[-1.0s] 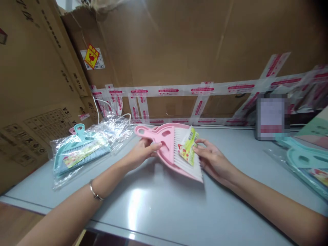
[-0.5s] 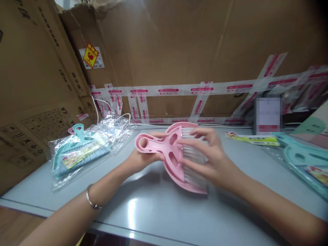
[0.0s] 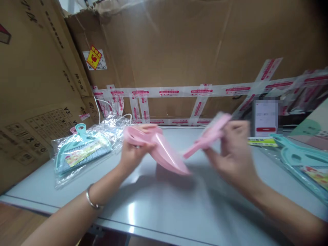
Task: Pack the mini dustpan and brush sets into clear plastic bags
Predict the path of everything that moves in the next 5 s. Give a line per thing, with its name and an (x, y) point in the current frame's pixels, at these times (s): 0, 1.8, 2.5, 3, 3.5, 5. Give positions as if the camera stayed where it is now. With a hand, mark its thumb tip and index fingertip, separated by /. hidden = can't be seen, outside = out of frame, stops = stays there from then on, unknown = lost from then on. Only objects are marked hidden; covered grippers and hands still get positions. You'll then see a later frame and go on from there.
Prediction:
pink brush with white bristles: (211, 133) hidden (177, 146) stops
teal mini dustpan: (303, 163) (190, 146) (165, 146) (186, 134) (168, 144) (152, 139)
teal brush with blue bristles: (306, 166) (190, 143) (165, 145) (186, 133) (168, 143) (188, 139)
yellow-green label card: (317, 176) (195, 146) (177, 154) (209, 133) (215, 132) (225, 135)
clear plastic bag: (301, 168) (199, 161) (162, 151) (112, 121) (109, 125) (109, 125)
left hand: (158, 147)/(153, 134) (158, 137)/(157, 132) (144, 128)/(141, 142) (115, 119)/(92, 106) (151, 136)/(154, 125) (165, 157)/(155, 148)
right hand: (200, 141)/(202, 140) (202, 130)/(207, 134) (176, 151)/(180, 144) (199, 136)/(202, 131) (221, 124)/(231, 115) (196, 148)/(192, 153)

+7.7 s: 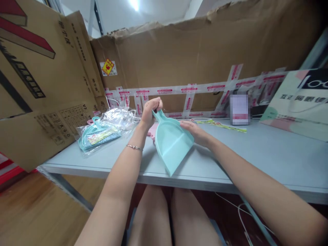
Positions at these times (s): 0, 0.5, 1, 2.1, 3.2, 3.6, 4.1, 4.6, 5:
teal mini dustpan: (172, 142) (173, 136) (168, 136) (165, 137) (173, 140) stops
teal brush with blue bristles: (182, 127) (185, 126) (189, 125) (181, 136) (172, 138) stops
yellow-green label card: (207, 122) (207, 122) (207, 122) (207, 122) (207, 122) (207, 122) (207, 122) (207, 122) (199, 125)
left hand: (159, 97)/(152, 110) (172, 119)/(174, 117) (167, 121)/(163, 126) (173, 115)/(167, 124) (171, 121)/(168, 130) (171, 122)/(167, 130) stops
right hand: (179, 123)/(173, 126) (186, 120)/(184, 124) (184, 138)/(178, 137) (185, 118)/(183, 118) (176, 128)/(176, 129) (177, 128)/(177, 130) (202, 125)/(212, 121) (199, 130)/(205, 130) (194, 128)/(201, 123)

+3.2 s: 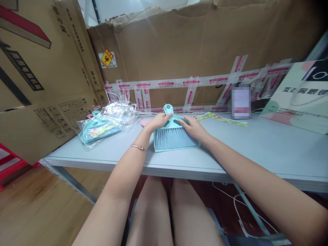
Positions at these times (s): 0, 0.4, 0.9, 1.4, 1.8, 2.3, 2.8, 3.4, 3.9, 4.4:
teal mini dustpan: (174, 133) (175, 132) (175, 132) (175, 132) (176, 133) (175, 132) (175, 132) (169, 126) (170, 120) (173, 116)
teal brush with blue bristles: (173, 131) (174, 130) (174, 129) (174, 129) (175, 130) (174, 130) (174, 130) (168, 124) (168, 118) (172, 114)
yellow-green label card: (207, 117) (207, 117) (207, 117) (207, 117) (197, 116) (198, 119) (203, 116) (164, 123) (170, 115) (171, 111)
left hand: (173, 113)/(170, 122) (173, 114)/(169, 122) (171, 114)/(167, 121) (171, 114)/(166, 122) (172, 115)/(167, 122) (171, 115)/(167, 122) (171, 114)/(167, 122) (163, 112)/(163, 117) (158, 108)/(160, 112) (159, 105)/(160, 110)
right hand: (178, 120)/(177, 122) (178, 121)/(179, 123) (204, 118)/(213, 114) (201, 123)/(206, 123) (195, 121)/(203, 116) (201, 120)/(202, 118) (209, 116)/(209, 116) (175, 127)/(171, 124) (171, 131)/(167, 120) (178, 119)/(192, 102)

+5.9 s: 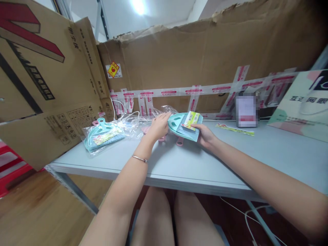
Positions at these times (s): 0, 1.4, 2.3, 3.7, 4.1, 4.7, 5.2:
teal mini dustpan: (183, 126) (176, 132) (176, 139) (175, 136) (174, 138) (173, 140) (175, 145)
teal brush with blue bristles: (182, 124) (175, 129) (175, 136) (174, 133) (173, 135) (173, 138) (175, 143)
yellow-green label card: (191, 121) (185, 129) (182, 145) (177, 137) (177, 137) (175, 141) (177, 150)
clear plastic bag: (165, 118) (163, 124) (171, 133) (175, 136) (176, 140) (175, 143) (175, 148)
left hand: (166, 124)/(172, 114) (158, 126)/(165, 129) (175, 149)/(167, 141) (166, 143)/(148, 138) (172, 147)/(158, 136) (170, 146)/(157, 140) (180, 173)/(178, 160)
right hand: (190, 126)/(187, 122) (182, 133)/(184, 128) (190, 134)/(191, 131) (194, 145)/(192, 143) (192, 142)/(196, 146) (186, 163)/(184, 159) (186, 162)/(195, 169)

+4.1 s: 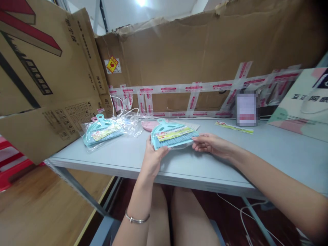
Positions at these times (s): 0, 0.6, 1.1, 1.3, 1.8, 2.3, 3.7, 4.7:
teal mini dustpan: (172, 135) (171, 136) (173, 142) (173, 144) (175, 145) (174, 145) (169, 142) (171, 140)
teal brush with blue bristles: (171, 132) (170, 134) (173, 140) (172, 141) (174, 142) (174, 142) (168, 139) (170, 138)
yellow-green label card: (175, 134) (172, 138) (175, 146) (175, 147) (176, 148) (175, 147) (171, 144) (172, 146)
clear plastic bag: (173, 136) (171, 140) (173, 144) (173, 145) (175, 146) (174, 146) (169, 142) (171, 140)
left hand: (169, 144)/(156, 133) (167, 142)/(154, 137) (176, 169)/(175, 157) (168, 159)/(173, 160) (165, 157)/(170, 158) (162, 154)/(166, 157) (155, 150)/(152, 142) (152, 149)/(144, 137)
right hand: (190, 139)/(194, 143) (183, 159)/(181, 155) (183, 159)/(191, 165) (187, 159)/(201, 161) (193, 161)/(200, 161) (195, 176)/(197, 165) (187, 144)/(185, 139) (183, 143)/(181, 132)

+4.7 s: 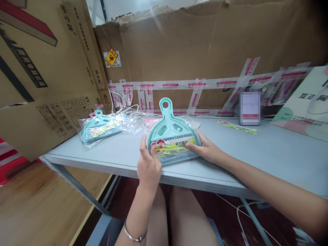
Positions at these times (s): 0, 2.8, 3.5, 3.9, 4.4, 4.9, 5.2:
pink mini dustpan: (152, 124) (175, 148) (180, 122) (173, 133) (170, 132) (169, 127) (171, 127)
pink brush with white bristles: (195, 126) hidden hidden hidden (201, 118) (177, 133) (180, 130)
teal mini dustpan: (172, 139) (289, 137) stops
teal brush with blue bristles: (172, 136) (291, 136) stops
yellow-green label card: (173, 145) (297, 141) stops
clear plastic bag: (172, 139) (291, 137) stops
left hand: (153, 148)/(145, 135) (151, 127)/(155, 121) (168, 112)/(174, 112) (164, 123)/(170, 118) (162, 122)/(170, 117) (167, 122)/(175, 118) (173, 117)/(179, 118)

